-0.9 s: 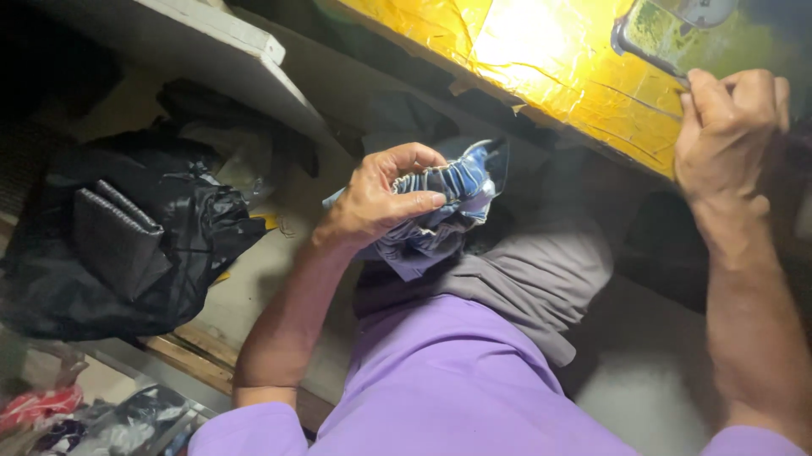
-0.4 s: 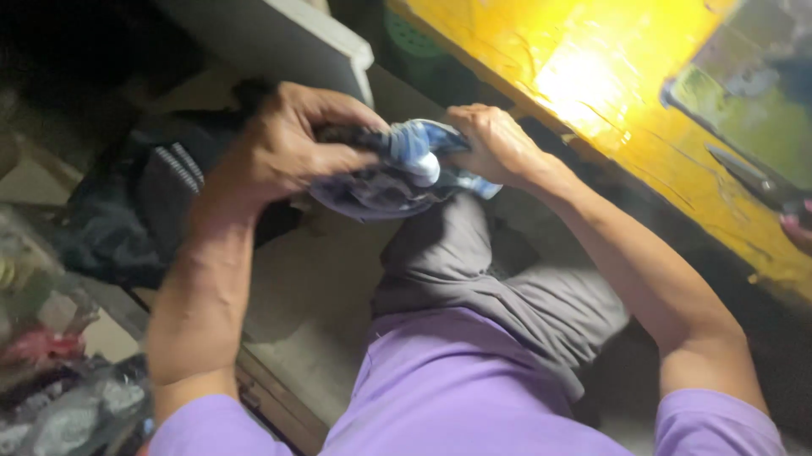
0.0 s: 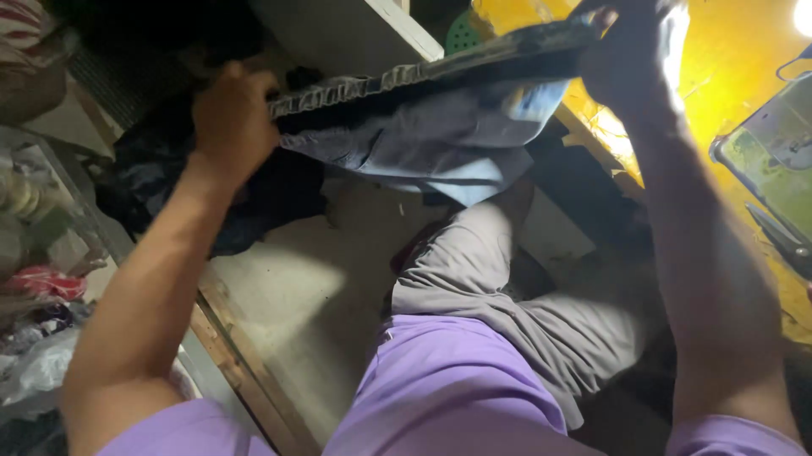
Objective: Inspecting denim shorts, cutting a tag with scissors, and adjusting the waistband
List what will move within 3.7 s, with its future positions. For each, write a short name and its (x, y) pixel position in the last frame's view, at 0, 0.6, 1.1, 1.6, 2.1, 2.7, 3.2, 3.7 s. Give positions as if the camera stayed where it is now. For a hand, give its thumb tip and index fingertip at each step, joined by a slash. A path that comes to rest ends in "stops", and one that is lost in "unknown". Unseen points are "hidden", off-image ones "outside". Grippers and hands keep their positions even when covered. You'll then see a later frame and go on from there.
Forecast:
light blue denim shorts: (425, 127) (382, 157) (378, 162) (378, 152) (510, 94) outside outside outside
left hand: (260, 117)/(274, 87) (206, 119)/(251, 107) (268, 49)/(209, 61) (485, 59)/(490, 82) (474, 126)/(450, 76) outside outside outside
right hand: (601, 36)/(584, 20) (551, 109)/(528, 81) (563, 78)/(547, 70) (387, 173)/(384, 149) (506, 64)/(506, 52) (658, 167)/(665, 164) (664, 157)/(662, 164) (657, 160)/(657, 165)

